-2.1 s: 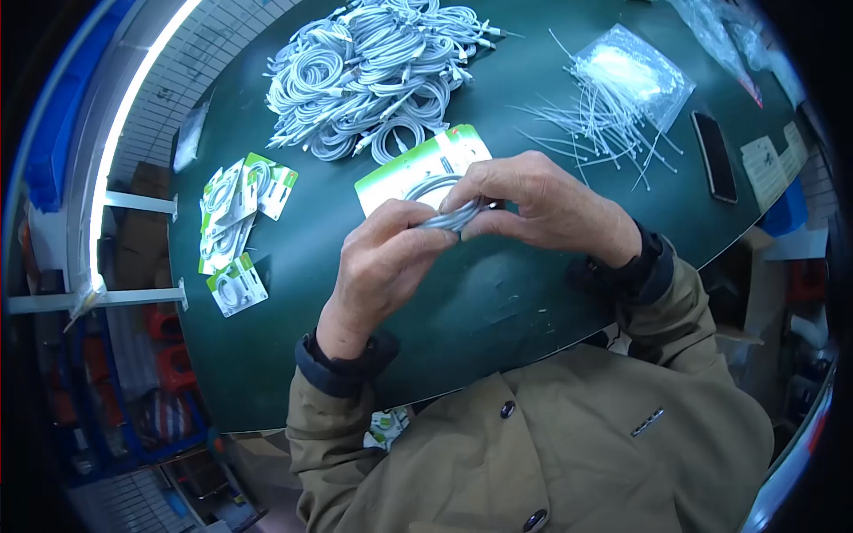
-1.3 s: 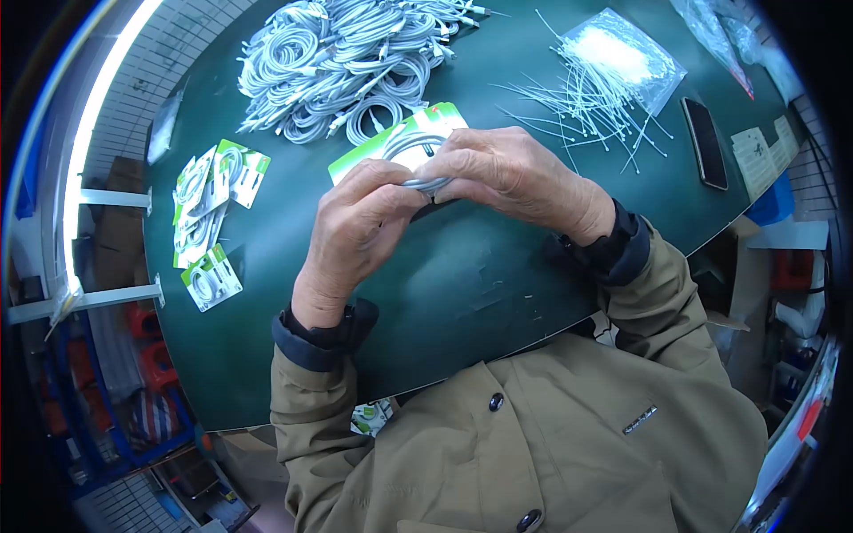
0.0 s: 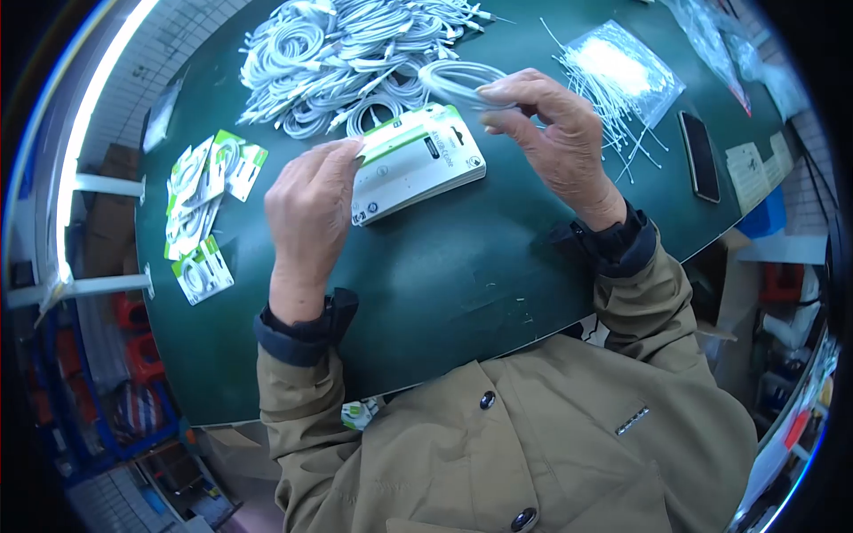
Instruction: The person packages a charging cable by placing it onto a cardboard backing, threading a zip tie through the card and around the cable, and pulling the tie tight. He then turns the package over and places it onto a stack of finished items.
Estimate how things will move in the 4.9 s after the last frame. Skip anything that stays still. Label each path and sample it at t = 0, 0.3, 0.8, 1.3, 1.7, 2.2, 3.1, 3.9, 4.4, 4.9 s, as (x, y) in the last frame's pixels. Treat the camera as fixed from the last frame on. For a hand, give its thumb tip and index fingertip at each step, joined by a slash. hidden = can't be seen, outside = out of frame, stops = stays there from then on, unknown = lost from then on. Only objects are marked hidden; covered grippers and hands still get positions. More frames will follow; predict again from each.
coiled white charging cable: (468, 85) (399, 186) (396, 203) (385, 260) (375, 229) (371, 227) (381, 221) (379, 219) (374, 215) (360, 212)
green and white backing card: (413, 149) (423, 263) (387, 277) (397, 294) (383, 256) (380, 238) (389, 239) (394, 232) (393, 227) (390, 218)
left hand: (355, 158)/(358, 138) (409, 270)/(406, 261) (419, 306)/(405, 302) (385, 299)/(405, 280) (394, 279)/(414, 250) (371, 235)/(386, 216) (374, 220)/(391, 217) (384, 223)/(385, 210) (372, 220)/(367, 205) (361, 215)/(352, 201)
right hand: (485, 119)/(479, 93) (431, 215)/(418, 199) (421, 232)/(402, 218) (424, 285)/(406, 284) (420, 259)/(395, 255) (410, 276)/(400, 264) (416, 258)/(398, 244) (415, 251)/(401, 245) (479, 169)/(467, 154) (562, 165)/(575, 153)

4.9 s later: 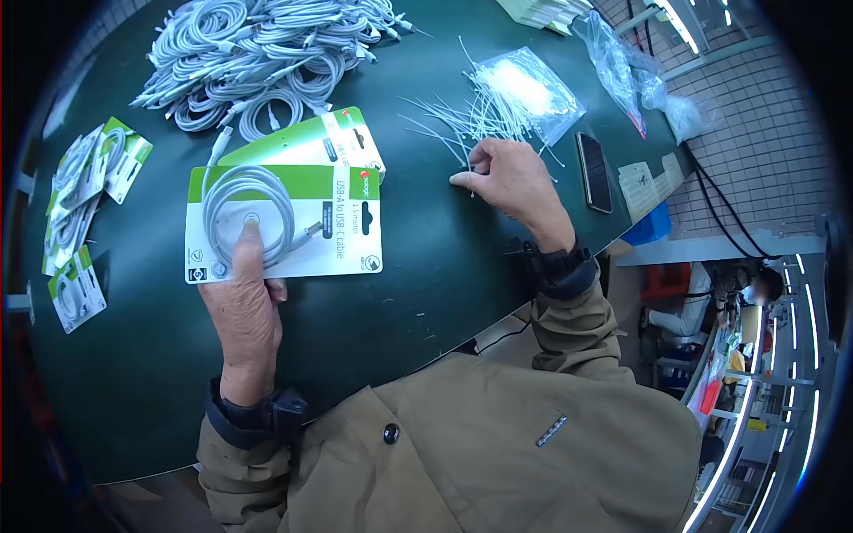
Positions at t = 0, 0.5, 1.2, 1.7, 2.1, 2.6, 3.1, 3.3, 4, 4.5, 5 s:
coiled white charging cable: (249, 216) (251, 218) (271, 252) (313, 283) (374, 307) (495, 368) stops
green and white backing card: (285, 221) (287, 222) (285, 232) (317, 245) (354, 283) (399, 334) (402, 344) stops
white zip tie: hidden hidden (384, 100) (391, 111) (392, 143) (377, 189) (361, 249) (361, 251) (356, 251) (387, 255) (402, 263)
left hand: (251, 218)/(240, 203) (254, 225)/(236, 205) (265, 260)/(233, 214) (299, 283)/(279, 235) (341, 298)/(343, 258) (355, 343)/(377, 304) (368, 356)/(391, 318) (372, 356)/(392, 317) (375, 357)/(389, 316) (364, 355)/(378, 318) (367, 345)/(376, 315)
right hand: (464, 175)/(477, 164) (468, 157)/(474, 150) (397, 100)/(377, 101) (387, 118)/(374, 111) (381, 125)/(378, 130) (383, 186)/(370, 166) (365, 263)/(361, 239) (367, 266)/(363, 239) (362, 267)/(359, 235) (375, 296)/(380, 271) (381, 303)/(387, 283)

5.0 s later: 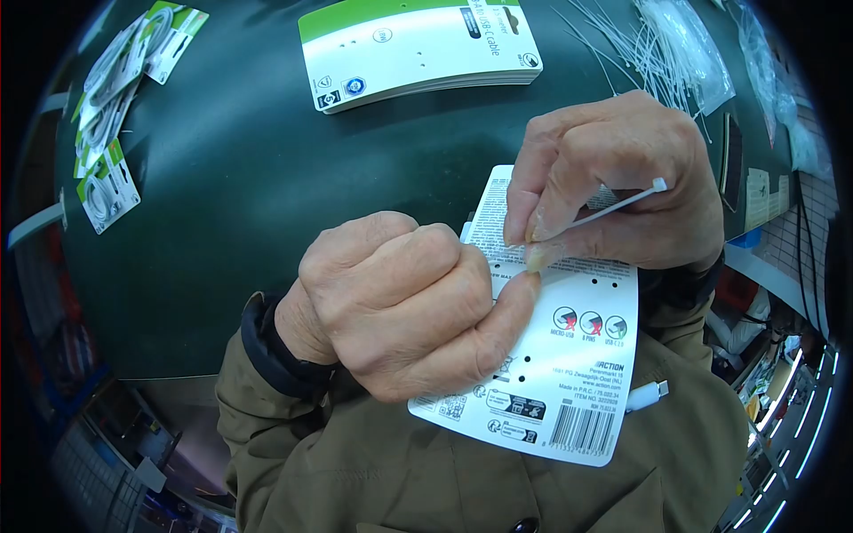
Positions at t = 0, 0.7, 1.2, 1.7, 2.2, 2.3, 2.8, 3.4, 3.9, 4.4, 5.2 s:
coiled white charging cable: (645, 396) (523, 267) outside (341, 2) (386, 21) (389, 22) (395, 27) (430, 51) (437, 46) (429, 40) (419, 33)
green and white backing card: (537, 320) (487, 235) outside (374, 7) (402, 33) (405, 34) (417, 44) (444, 77) (445, 69) (442, 66) (438, 54)
white zip tie: (586, 220) (538, 118) hidden hidden hidden hidden hidden hidden hidden hidden hidden
left hand: (487, 303)/(527, 281) (494, 235)/(517, 177) (304, 6)/outside (353, 18)/(318, 3) (388, 29)/(368, 6) (394, 29)/(378, 3) (412, 35)/(392, 11) (429, 59)/(423, 49) (417, 56)/(422, 52) (423, 55)/(418, 41) (410, 48)/(424, 65)
right hand: (537, 264)/(559, 241) (569, 31)/outside (461, 137)/(474, 74) (440, 157)/(422, 138) (463, 100)/(481, 79) (470, 88)/(485, 61) (469, 100)/(474, 81) (467, 122)/(455, 94) (454, 133)/(443, 116) (447, 150)/(442, 110) (434, 147)/(426, 121)

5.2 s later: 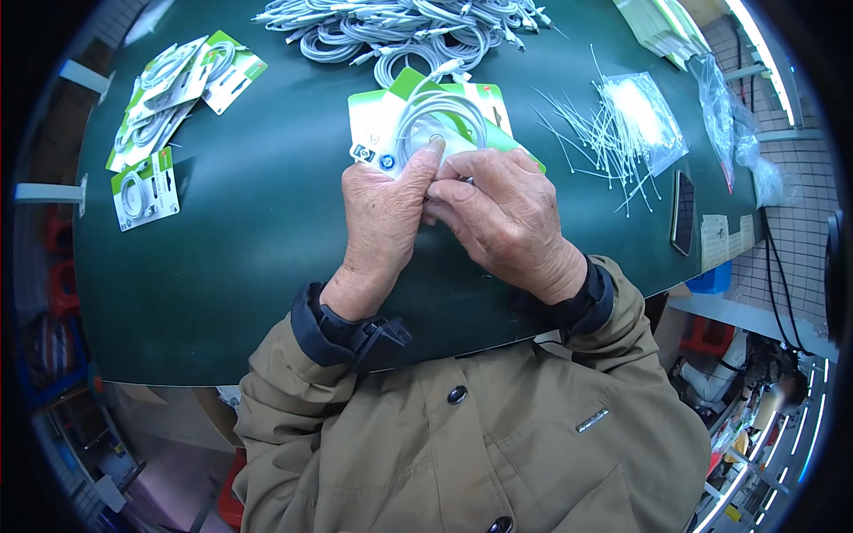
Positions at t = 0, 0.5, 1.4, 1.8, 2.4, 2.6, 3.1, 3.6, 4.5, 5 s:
coiled white charging cable: (441, 132) (442, 135) (433, 129) (421, 123) (439, 125) (442, 127) (452, 129) (458, 128) (444, 116) (452, 115)
green and white backing card: (450, 147) (452, 149) (444, 133) (435, 127) (447, 130) (449, 131) (456, 137) (457, 137) (447, 120) (456, 116)
white zip tie: hidden hidden (435, 254) (426, 241) (451, 206) (447, 205) (432, 202) (451, 178) (456, 235) (457, 239)
left hand: (434, 141)/(440, 153) (437, 148)/(437, 142) (430, 139)/(425, 121) (416, 132)/(414, 115) (434, 143)/(429, 123) (431, 146)/(429, 122) (429, 143)/(431, 128) (438, 149)/(436, 135) (416, 139)/(404, 112) (435, 142)/(430, 120)
right hand: (443, 208)/(442, 190) (457, 201)/(450, 188) (439, 232)/(432, 225) (444, 229)/(426, 209) (455, 192)/(446, 175) (457, 191)/(449, 174) (455, 192)/(453, 175) (461, 176)/(464, 166) (453, 217)/(461, 198) (448, 229)/(461, 211)

